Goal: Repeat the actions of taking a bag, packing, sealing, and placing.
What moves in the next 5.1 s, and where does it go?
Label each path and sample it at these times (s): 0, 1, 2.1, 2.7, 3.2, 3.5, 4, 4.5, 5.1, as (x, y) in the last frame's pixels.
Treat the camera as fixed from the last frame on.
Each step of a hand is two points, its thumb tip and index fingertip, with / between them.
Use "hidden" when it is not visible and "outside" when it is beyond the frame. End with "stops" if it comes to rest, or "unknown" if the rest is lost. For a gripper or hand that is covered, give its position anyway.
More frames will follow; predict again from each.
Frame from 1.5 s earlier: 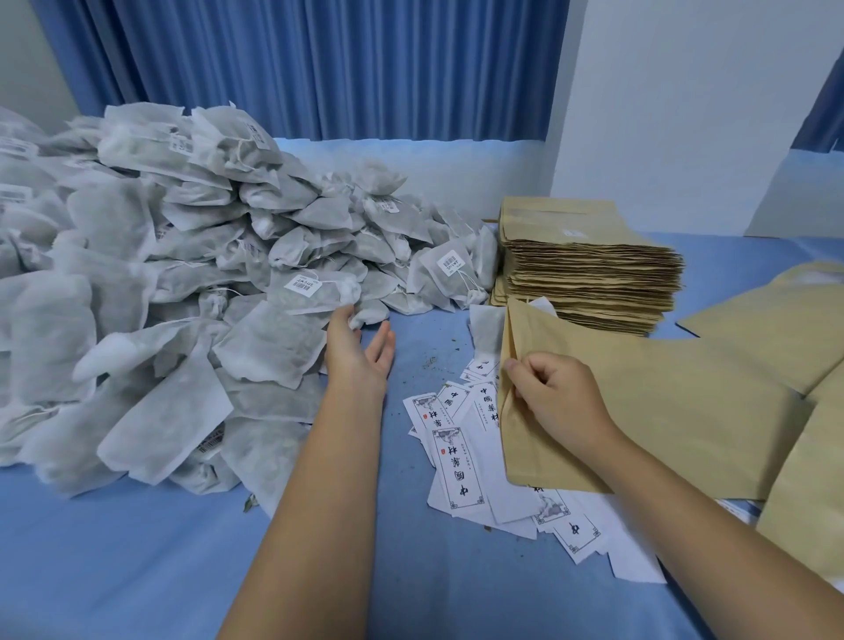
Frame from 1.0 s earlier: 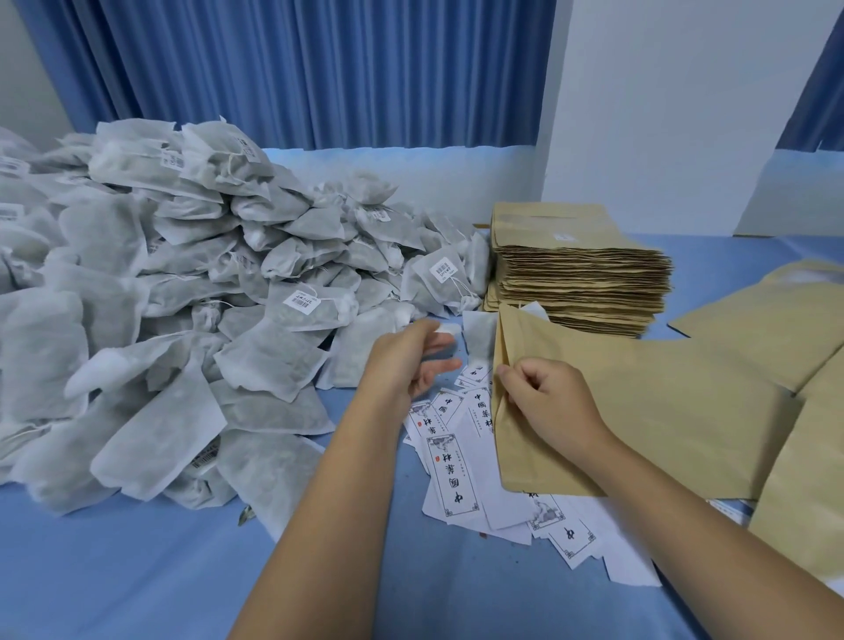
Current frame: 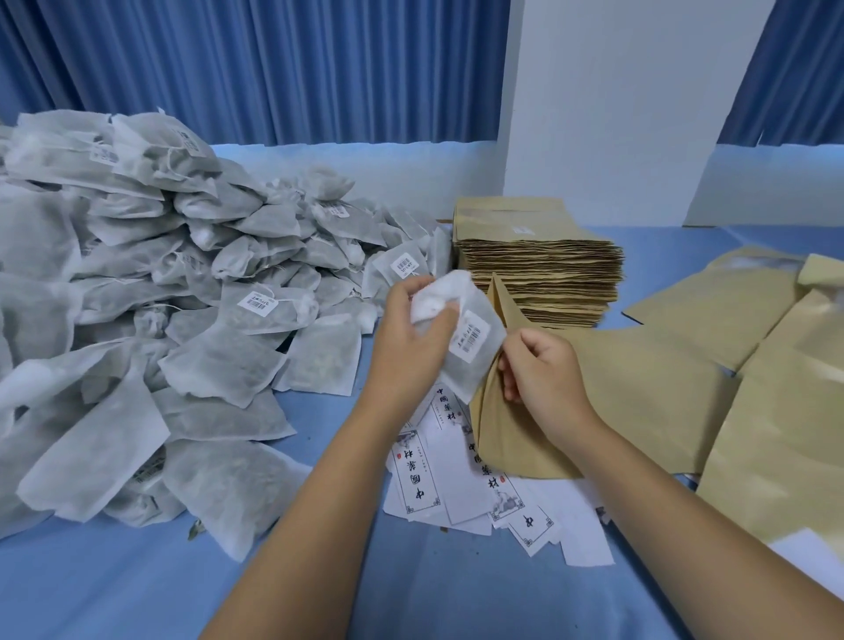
white herb sachet: (459, 330) (478, 364) hidden hidden hidden hidden hidden hidden hidden
white herb sachet: (320, 354) (320, 354) (431, 339) hidden hidden hidden hidden hidden hidden
white herb sachet: (269, 307) (269, 307) (269, 307) (269, 307) (269, 307) (269, 307) (341, 299) (457, 380) (466, 359)
left hand: (457, 301)/(438, 279) (478, 367)/(473, 379) (407, 318)/(409, 334) (485, 372)/(486, 383) (373, 322)/(378, 319) (332, 322)/(323, 318) (335, 300)/(331, 307) (460, 393)/(445, 387) (471, 389)/(490, 403)
right hand: (507, 340)/(507, 370) (491, 331)/(505, 374) (496, 336)/(503, 376) (484, 330)/(498, 372) (491, 332)/(498, 369) (468, 344)/(477, 383) (469, 345)/(478, 383) (488, 328)/(498, 369) (477, 326)/(485, 369)

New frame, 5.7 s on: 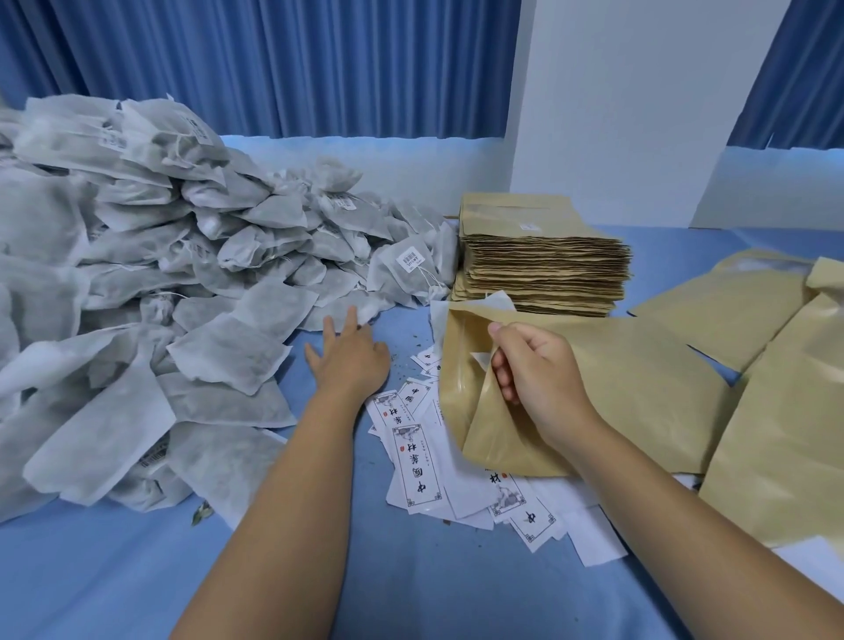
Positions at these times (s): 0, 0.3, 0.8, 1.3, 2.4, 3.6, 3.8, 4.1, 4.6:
kraft paper pouch: (600, 392) (601, 391) (604, 389) (595, 398) (590, 404) (606, 395) (612, 379) (612, 388) (602, 418)
white herb sachet: (340, 311) (354, 281) (476, 373) hidden hidden hidden hidden hidden hidden
white herb sachet: (228, 354) (228, 354) (228, 354) (228, 354) (227, 351) (476, 378) (498, 350) (477, 375) hidden
left hand: (372, 341)/(368, 326) (365, 296)/(352, 285) (481, 347)/(486, 344) (473, 368)/(476, 383) (323, 338)/(316, 333) (487, 406)/(478, 382) (505, 381)/(508, 353) (479, 351)/(488, 329) (482, 370)/(485, 382)
right hand: (493, 324)/(498, 365) (497, 320)/(503, 363) (499, 315)/(504, 358) (477, 320)/(481, 365) (459, 346)/(470, 384) (497, 323)/(510, 362) (505, 318)/(521, 354) (503, 324)/(520, 361) (474, 322)/(490, 362)

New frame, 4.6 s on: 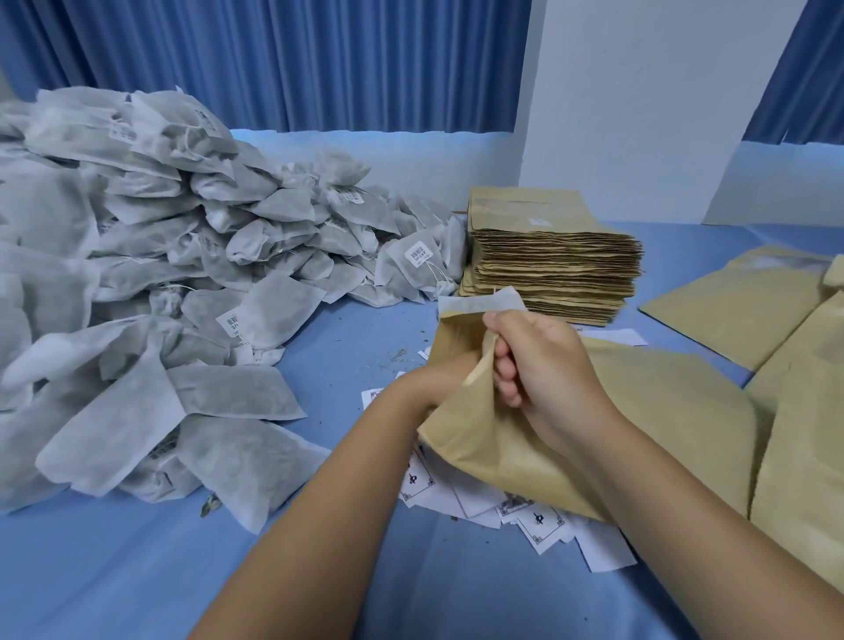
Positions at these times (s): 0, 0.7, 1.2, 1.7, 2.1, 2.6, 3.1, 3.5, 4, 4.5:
kraft paper pouch: (613, 416) (645, 381) (651, 380) (629, 397) (630, 394) (643, 382) (623, 387) (637, 366) (447, 227) (460, 256)
printed white label: hidden (463, 389) (483, 363) (495, 363) (505, 364) (517, 364) hidden hidden hidden hidden
left hand: (490, 366)/(493, 378) (472, 385)/(444, 357) (499, 346)/(466, 331) (498, 356)/(500, 359) (518, 391)/(519, 394) (496, 323)/(470, 340) (487, 321)/(500, 346) (514, 316)/(539, 349) (374, 273)/(406, 268) (407, 273)/(424, 273)
right hand: (483, 318)/(500, 358) (540, 318)/(555, 351) (536, 315)/(559, 351) (498, 327)/(524, 364) (504, 325)/(531, 361) (528, 304)/(546, 342) (497, 319)/(486, 321) (536, 325)/(519, 331) (514, 312)/(540, 293) (520, 311)/(521, 327)

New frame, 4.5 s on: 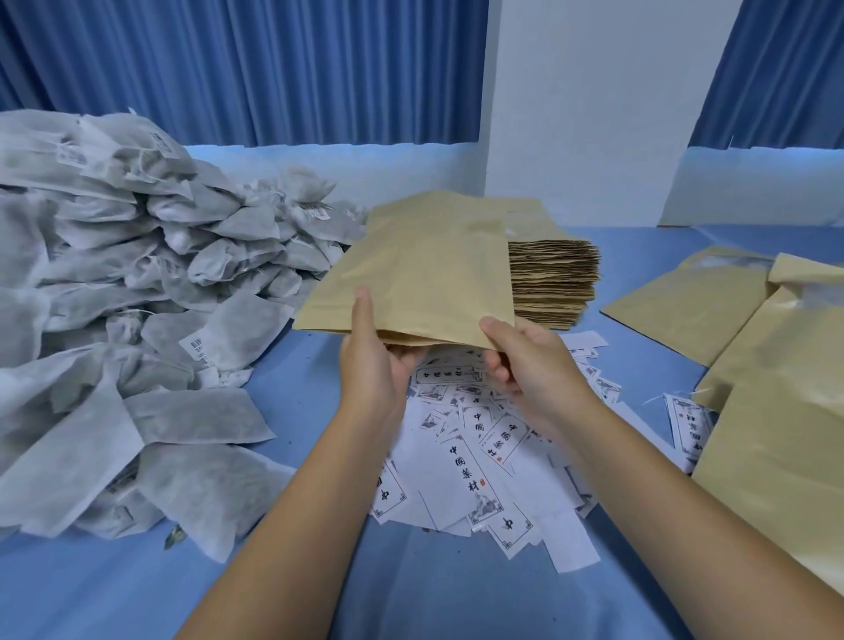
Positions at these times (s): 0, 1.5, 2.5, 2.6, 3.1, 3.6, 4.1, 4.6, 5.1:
kraft paper pouch: (419, 271) (471, 272) (529, 272) (525, 271) (731, 220) (825, 265) stops
kraft paper pouch with label: (530, 219) (530, 219) (530, 219) (530, 219) (530, 219) (530, 219) (489, 194) (539, 193) hidden
left hand: (371, 288)/(389, 287) (463, 323)/(458, 356) (456, 322)/(463, 354) (442, 321)/(450, 345) (410, 330)/(428, 342) (421, 336)/(430, 342) (410, 327)/(422, 332) (481, 320)/(467, 290) (465, 305)/(470, 311)
right hand: (483, 321)/(484, 336) (481, 326)/(488, 361) (471, 329)/(483, 365) (469, 323)/(477, 360) (616, 268)/(605, 269) (520, 307)/(521, 278) (520, 263)/(510, 259) (457, 296)/(467, 312) (434, 284)/(444, 293)

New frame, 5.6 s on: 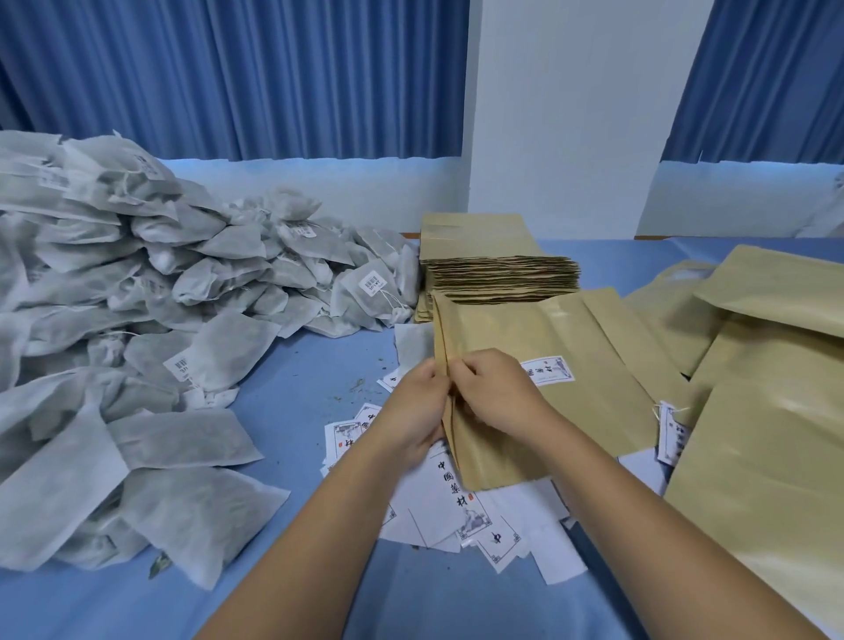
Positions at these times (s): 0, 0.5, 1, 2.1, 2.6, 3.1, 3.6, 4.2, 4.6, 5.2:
kraft paper pouch with label: (554, 383) (547, 385) (560, 402) (495, 378) (504, 382) (509, 385) (499, 384) (505, 397) stops
white herb sachet: (229, 350) (229, 350) (229, 350) (230, 339) (332, 326) (385, 371) (405, 376) hidden hidden hidden
white herb sachet: (158, 358) (158, 358) (158, 358) (158, 358) (158, 358) (158, 358) (158, 358) (158, 358) (161, 366) (219, 334)
left hand: (453, 377)/(475, 372) (434, 391)/(461, 375) (444, 397)/(468, 398) (282, 364)/(273, 344) (311, 353)/(302, 345) (394, 370)/(387, 359) (409, 393)/(425, 384) (306, 348)/(321, 344) (176, 362)/(212, 368) (252, 353)/(264, 341)
right hand: (454, 360)/(467, 393) (464, 354)/(479, 381) (448, 376)/(478, 378) (381, 370)/(399, 376) (402, 364)/(414, 372) (415, 354)/(429, 363) (410, 347)/(427, 355) (388, 373)/(402, 380) stops

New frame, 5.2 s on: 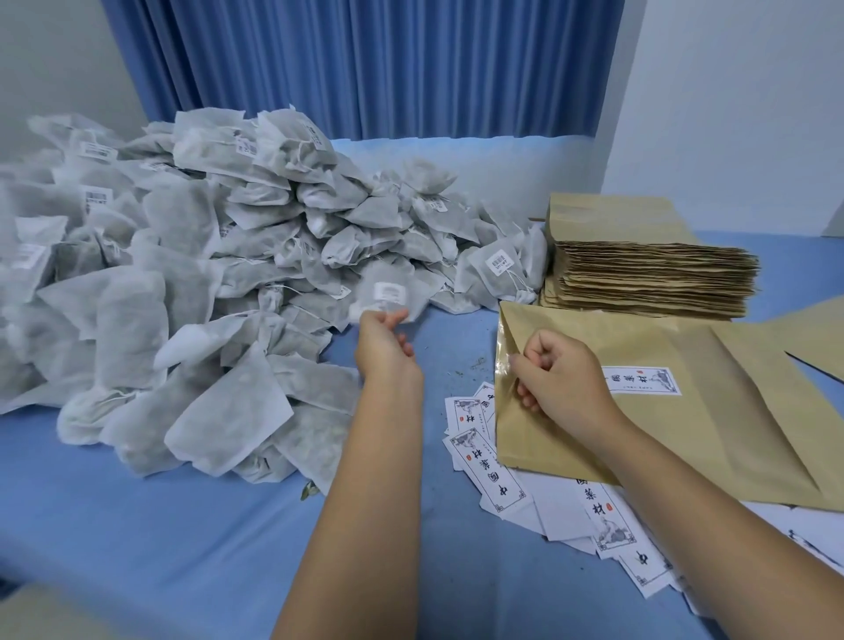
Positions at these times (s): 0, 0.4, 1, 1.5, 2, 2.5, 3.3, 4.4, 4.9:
kraft paper pouch with label: (666, 399) (680, 402) (690, 408) (668, 405) (681, 403) (679, 402) (679, 405) (684, 398) (683, 396)
white herb sachet: (393, 293) (507, 343) (548, 342) hidden hidden hidden hidden hidden hidden
white herb sachet: (458, 300) (458, 300) (458, 300) (458, 300) (458, 300) (458, 292) (485, 328) hidden hidden
white herb sachet: (424, 287) (424, 287) (424, 287) (424, 287) (424, 287) (424, 287) (424, 287) (424, 287) (462, 289)
left hand: (389, 318)/(401, 308) (471, 293)/(489, 306) (542, 334)/(565, 316) (539, 363)/(548, 383) (441, 317)/(441, 302) (448, 296)/(446, 296) (463, 316)/(450, 309) (461, 318)/(469, 298) (467, 282)/(451, 286)
right hand: (514, 359)/(534, 370) (559, 337)/(577, 347) (564, 329)/(585, 337) (530, 343)/(556, 349) (527, 356)/(544, 363) (527, 358)/(546, 365) (539, 350)/(560, 356) stops

